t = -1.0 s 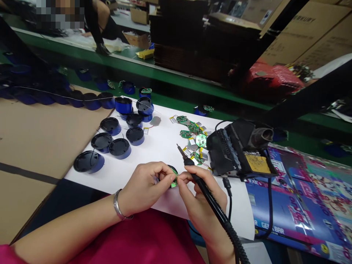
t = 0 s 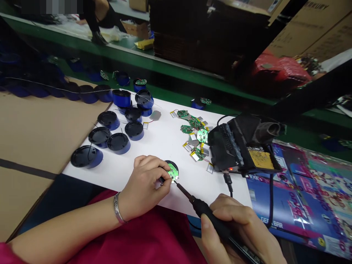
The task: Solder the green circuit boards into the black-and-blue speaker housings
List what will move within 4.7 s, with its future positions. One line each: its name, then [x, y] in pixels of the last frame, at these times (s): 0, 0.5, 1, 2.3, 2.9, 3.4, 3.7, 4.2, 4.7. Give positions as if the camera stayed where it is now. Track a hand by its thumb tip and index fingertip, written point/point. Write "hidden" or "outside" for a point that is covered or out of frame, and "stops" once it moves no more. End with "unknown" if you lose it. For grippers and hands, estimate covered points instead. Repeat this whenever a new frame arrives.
black soldering iron: [216, 223] [211, 219] [222, 221] [191, 195] [223, 178] [215, 178] [219, 180] [218, 184] [216, 184]
right hand: [207, 215]/[215, 220] [202, 210]/[210, 218] [215, 213]/[224, 217] [180, 186]/[177, 177] [212, 169]/[214, 165] [206, 171]/[207, 170] [211, 174]/[213, 175] [210, 176]/[214, 180] [207, 177]/[212, 180]

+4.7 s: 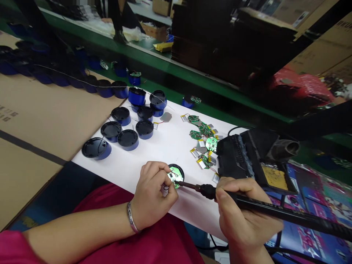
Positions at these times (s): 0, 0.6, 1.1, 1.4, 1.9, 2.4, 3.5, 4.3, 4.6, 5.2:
black soldering iron: [225, 197] [224, 195] [222, 196] [225, 198] [208, 198] [200, 201] [211, 182] [227, 195] [235, 202] [260, 220]
round green circuit board: [175, 177] [175, 176] [175, 177] [175, 178] [175, 180] [180, 182] hidden [199, 80] stops
black-and-blue speaker housing: [176, 173] [176, 173] [176, 174] [176, 174] [176, 175] [177, 175] hidden [204, 90] stops
black-and-blue speaker housing: [128, 139] [128, 139] [128, 139] [128, 139] [128, 139] [128, 139] [128, 139] [129, 140] [177, 172] [188, 179]
left hand: [167, 182]/[170, 189] [167, 183]/[170, 189] [167, 184]/[170, 190] [167, 183]/[170, 190] [167, 183]/[169, 189] [173, 184]/[173, 179] [213, 97]/[212, 90] [131, 149]/[131, 131] [174, 178]/[178, 155] [210, 149]/[215, 143]
right hand: [216, 187]/[222, 192] [217, 186]/[222, 192] [211, 188]/[218, 194] [219, 188]/[223, 193] [195, 186]/[191, 177] [189, 188]/[187, 180] [203, 183]/[204, 176] unknown

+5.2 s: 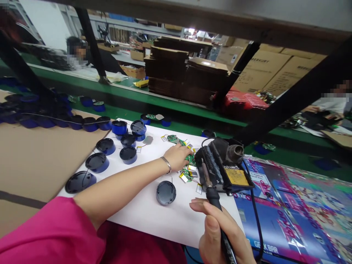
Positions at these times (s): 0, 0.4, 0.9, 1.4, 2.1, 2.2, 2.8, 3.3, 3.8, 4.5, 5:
black soldering iron: [217, 213] [208, 208] [199, 200] [209, 199] [189, 207] [186, 208] [181, 210] [185, 204] [186, 200] stops
black-and-blue speaker housing: [166, 193] [166, 193] [166, 193] [162, 192] [156, 191] [157, 190] [157, 195] stops
round green circuit board: [190, 158] [162, 162] [174, 174] [186, 171] [169, 185] [166, 187] [163, 195] stops
left hand: [188, 162]/[192, 156] [165, 159]/[164, 160] [172, 172]/[168, 171] [167, 208]/[167, 168] [144, 202]/[157, 196] [148, 197]/[156, 199] [161, 193]/[166, 193] [162, 192]/[166, 194] [163, 193]/[166, 195] [161, 190]/[166, 192] [161, 188]/[164, 193]
right hand: [210, 215]/[206, 205] [194, 194]/[194, 184] [180, 183]/[186, 173] [190, 181]/[199, 175] [175, 196]/[177, 190] [173, 199]/[174, 192] [169, 201]/[168, 192] [170, 194]/[171, 184] [170, 192]/[172, 182] stops

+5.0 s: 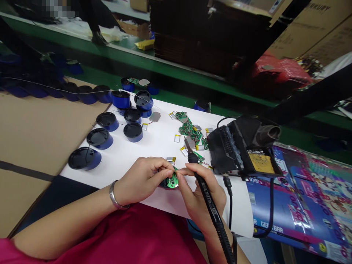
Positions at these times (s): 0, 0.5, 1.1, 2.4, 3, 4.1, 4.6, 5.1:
black soldering iron: [202, 186] [202, 189] [192, 197] [197, 203] [198, 198] [213, 236] stops
left hand: [171, 170]/[175, 175] [172, 172]/[174, 177] [167, 181]/[169, 188] [168, 180]/[169, 187] [168, 180]/[170, 188] [169, 181]/[170, 188] stops
right hand: [181, 175]/[188, 165] [183, 179]/[187, 170] [180, 188]/[178, 174] [185, 192]/[183, 179] [186, 190]/[191, 174] [209, 231]/[212, 230] unknown

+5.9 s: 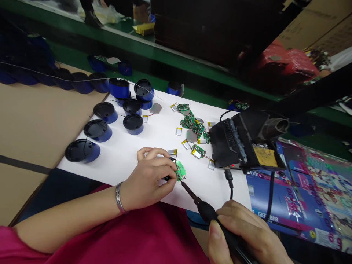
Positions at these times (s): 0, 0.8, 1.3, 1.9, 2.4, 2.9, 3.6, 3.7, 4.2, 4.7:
black soldering iron: [218, 226] [222, 226] [225, 226] [235, 195] [203, 195] [196, 200] [235, 195] [229, 194] [222, 190] [219, 186]
left hand: [174, 174]/[174, 182] [174, 174]/[174, 183] [175, 174]/[174, 182] [175, 175]/[175, 183] [174, 175]/[174, 181] [164, 174]/[167, 180] stops

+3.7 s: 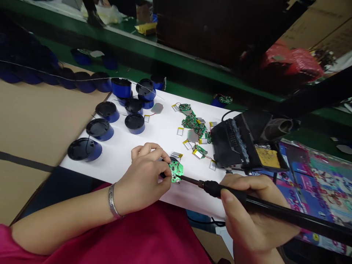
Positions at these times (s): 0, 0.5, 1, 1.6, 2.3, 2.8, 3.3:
black soldering iron: [231, 194] [224, 191] [220, 187] [235, 188] [201, 191] [205, 186] [207, 174]
round green circuit board: [176, 172] [176, 171] [176, 172] [176, 171] [175, 171] [178, 171] [191, 82]
left hand: [165, 173]/[168, 182] [166, 173]/[168, 182] [166, 173]/[170, 182] [166, 173]/[170, 181] [166, 173]/[169, 180] [170, 177]/[171, 177] [185, 91]/[184, 89]
right hand: [221, 188]/[229, 189] [214, 187]/[226, 188] [208, 183]/[222, 184] [225, 182]/[229, 176] [188, 179]/[186, 169] [194, 178]/[194, 169] [199, 176]/[199, 168]

